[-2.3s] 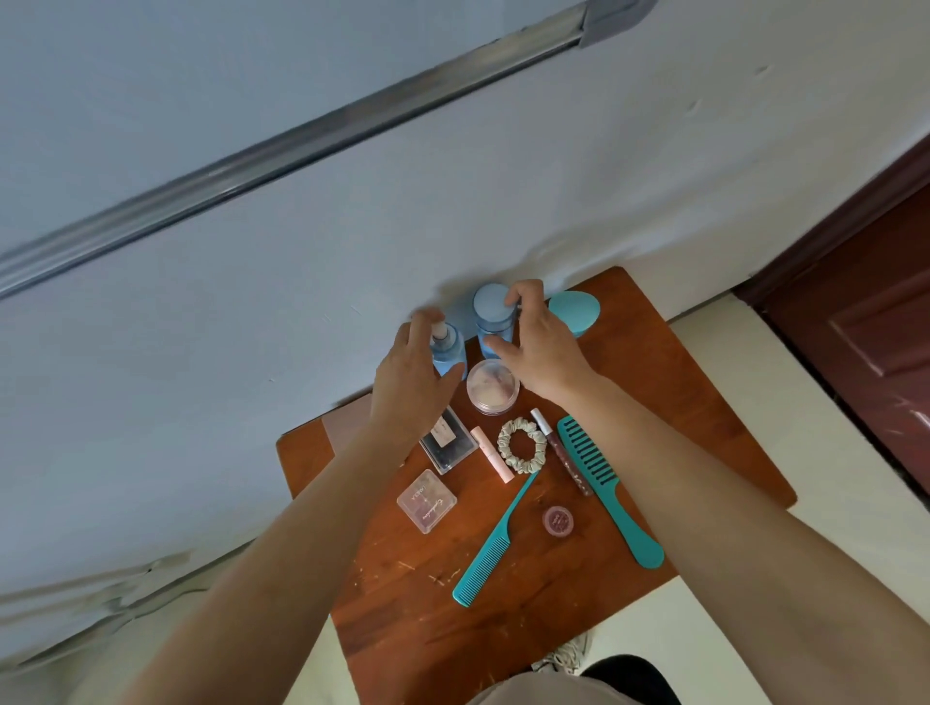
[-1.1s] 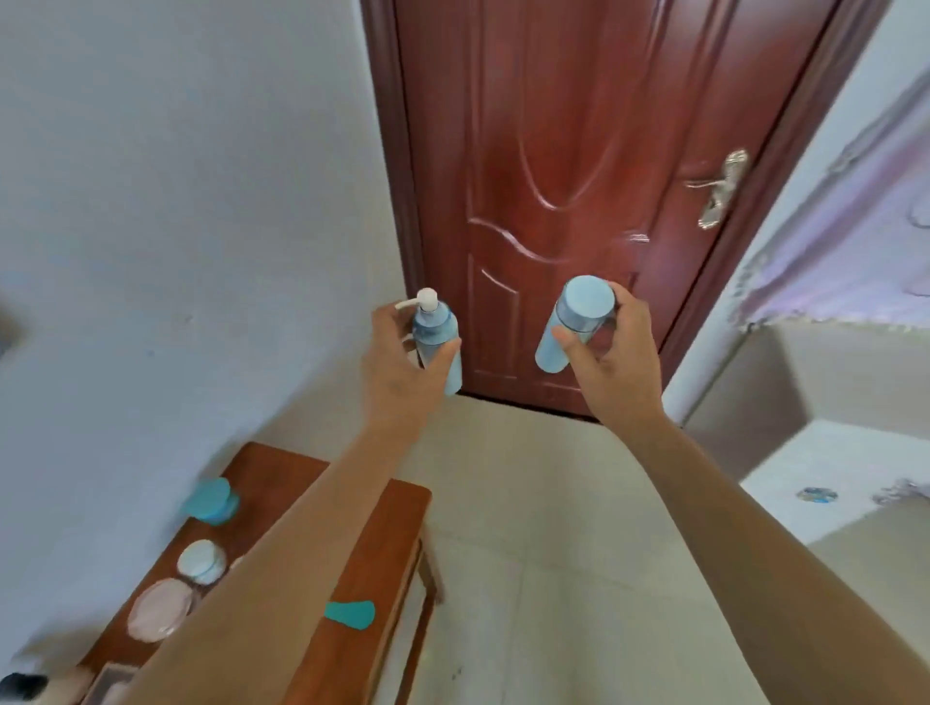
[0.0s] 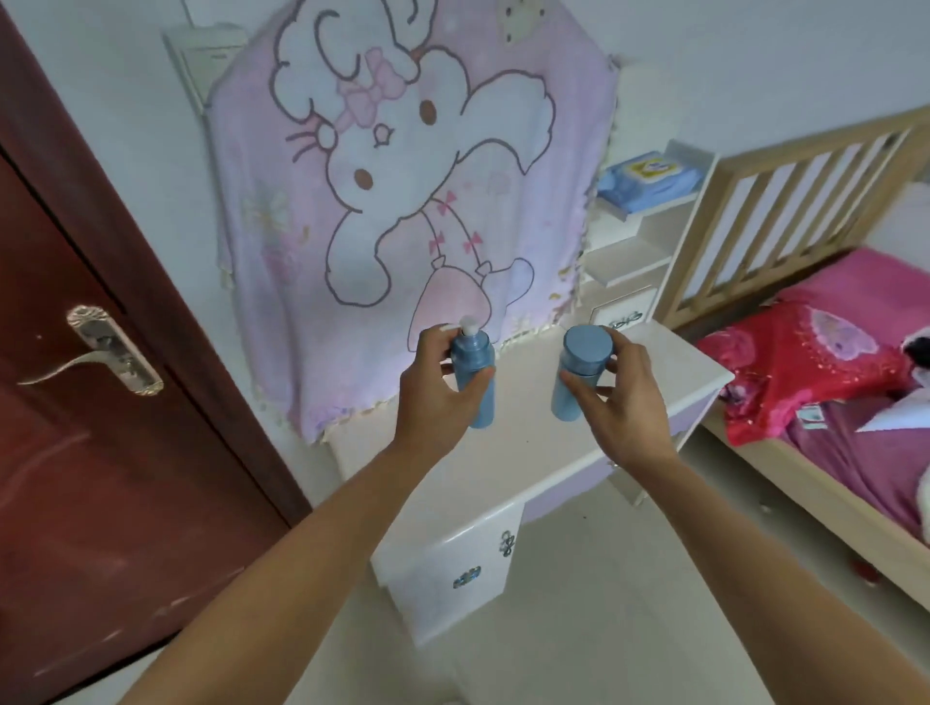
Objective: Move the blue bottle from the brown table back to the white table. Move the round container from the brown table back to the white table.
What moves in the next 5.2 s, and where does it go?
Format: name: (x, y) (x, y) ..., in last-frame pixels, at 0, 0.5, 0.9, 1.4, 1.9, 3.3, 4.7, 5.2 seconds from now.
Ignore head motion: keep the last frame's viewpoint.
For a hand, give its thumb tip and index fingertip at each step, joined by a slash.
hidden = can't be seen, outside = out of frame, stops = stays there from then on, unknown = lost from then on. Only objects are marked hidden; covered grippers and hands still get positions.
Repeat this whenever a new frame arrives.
blue pump bottle: (474, 374) (526, 298) (533, 294) (531, 318) (534, 319) hidden hidden hidden
blue bottle with flat cap: (580, 371) (600, 287) (576, 278) (565, 295) (564, 306) hidden hidden hidden
left hand: (491, 372)/(466, 333) (541, 293)/(516, 266) (547, 291)/(524, 271) (544, 318)/(528, 306) (548, 320)/(532, 308) outside unknown
right hand: (567, 371)/(601, 330) (590, 288)/(609, 267) (567, 285)/(575, 269) (560, 303)/(567, 285) (561, 312)/(567, 296) (367, 477)/(317, 449) unknown

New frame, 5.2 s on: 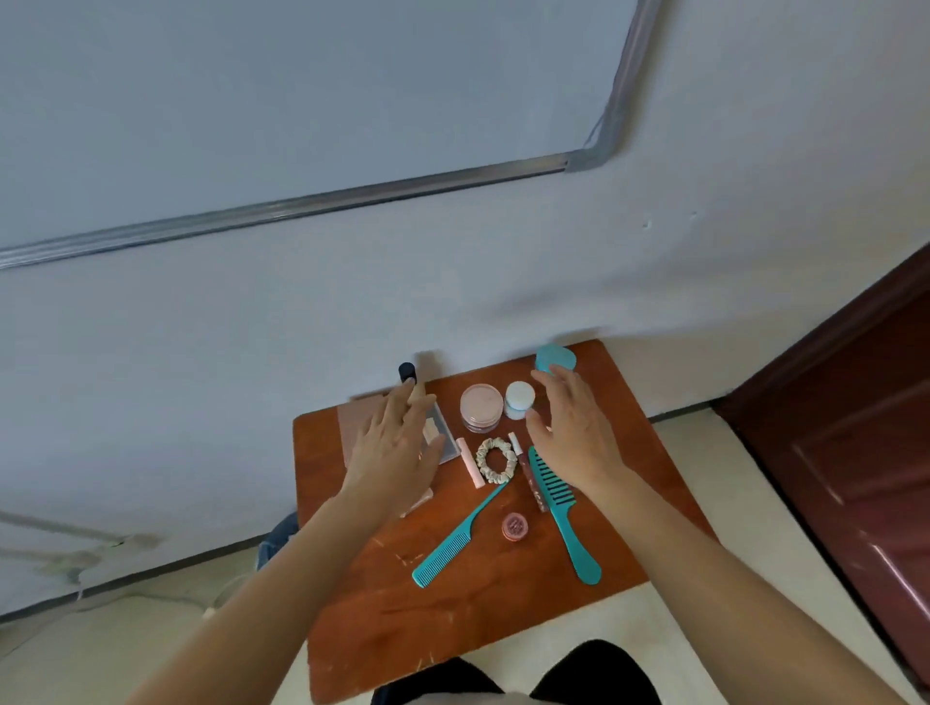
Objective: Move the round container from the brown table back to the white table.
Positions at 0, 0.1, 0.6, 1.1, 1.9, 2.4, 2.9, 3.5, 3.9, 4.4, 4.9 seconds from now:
round pink powder jar: (481, 407) (481, 407) (481, 407) (480, 388) (775, 373) outside hidden hidden hidden hidden outside
teal jar: (555, 362) (555, 362) (555, 362) (567, 358) outside hidden hidden hidden hidden hidden hidden
left hand: (443, 431)/(431, 386) (462, 421)/(451, 380) (504, 421)/(485, 384) (505, 386)/(484, 363) (814, 431)/(817, 336) unknown
right hand: (528, 408)/(537, 370) (543, 397)/(555, 364) (549, 382)/(556, 350) (562, 372)/(578, 347) outside unknown

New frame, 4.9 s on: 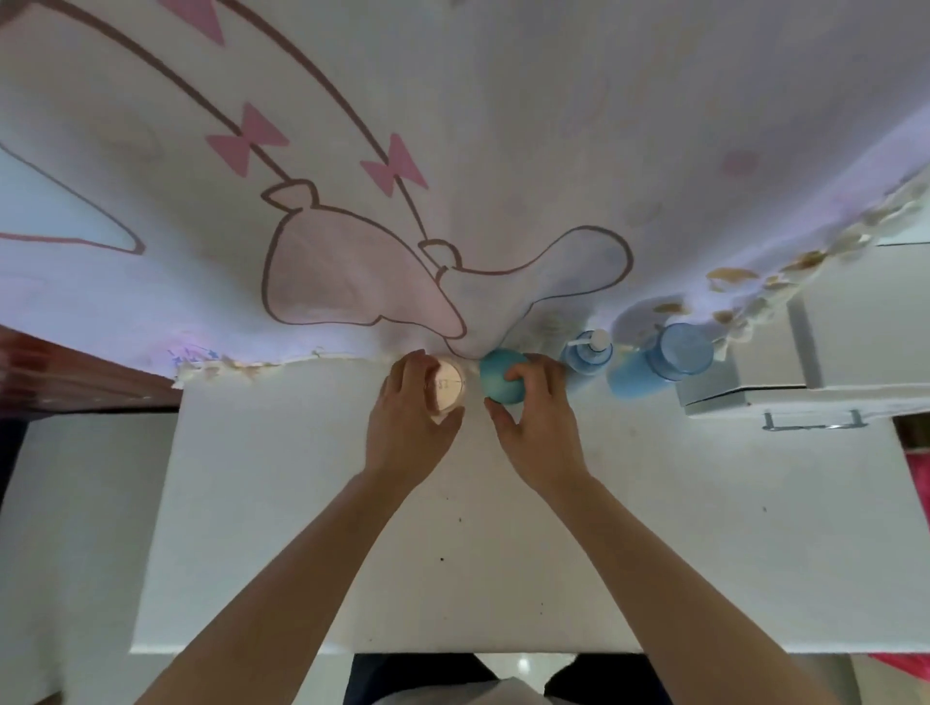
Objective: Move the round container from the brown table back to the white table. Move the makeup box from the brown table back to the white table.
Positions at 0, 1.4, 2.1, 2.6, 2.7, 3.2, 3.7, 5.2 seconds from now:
right hand: (492, 407)/(512, 381) (115, 704)/(15, 524) unknown

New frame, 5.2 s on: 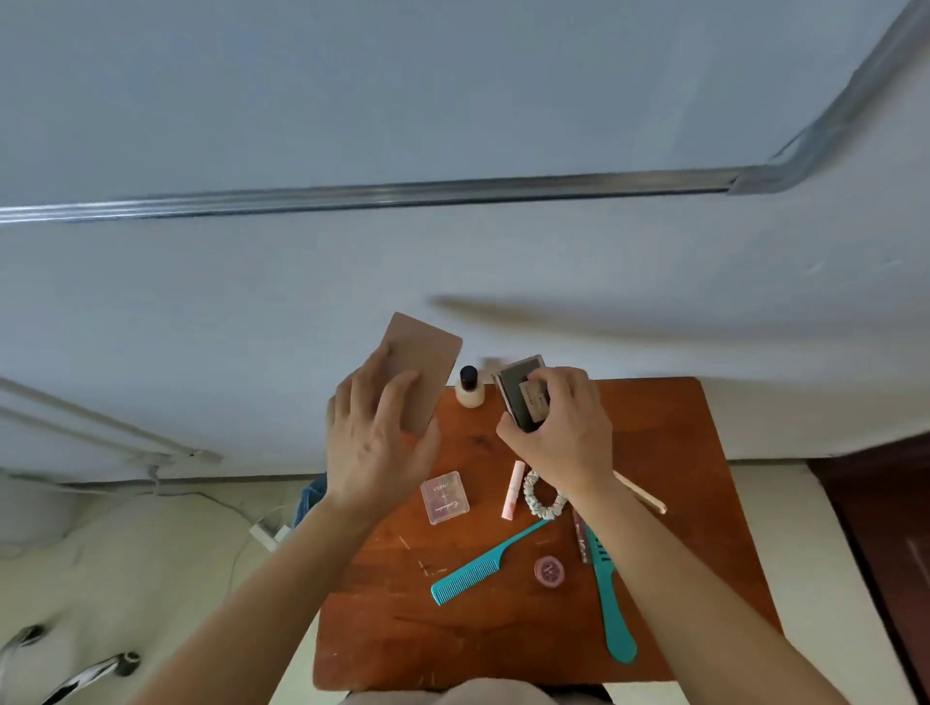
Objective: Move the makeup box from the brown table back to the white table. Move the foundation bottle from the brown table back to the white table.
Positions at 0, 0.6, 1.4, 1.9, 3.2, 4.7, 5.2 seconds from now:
flat pink makeup box: (414, 369) (610, 394) hidden hidden hidden hidden hidden
dark rectangular compact: (525, 392) (847, 606) hidden hidden hidden hidden hidden
left hand: (434, 419)/(412, 373) (610, 504)/(610, 410) unknown
right hand: (502, 416)/(534, 378) (761, 601)/(890, 588) unknown

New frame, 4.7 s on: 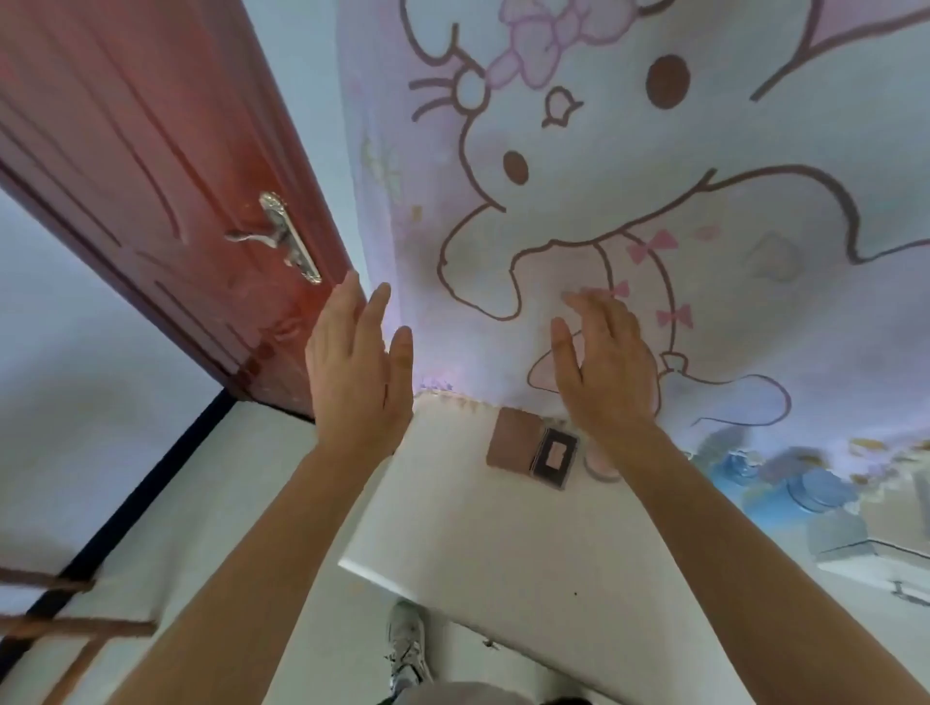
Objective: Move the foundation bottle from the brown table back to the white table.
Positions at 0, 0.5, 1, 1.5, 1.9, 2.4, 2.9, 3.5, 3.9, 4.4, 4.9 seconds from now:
left hand: (395, 328)/(381, 290) outside unknown
right hand: (562, 323)/(567, 299) outside outside outside outside outside outside outside outside outside outside

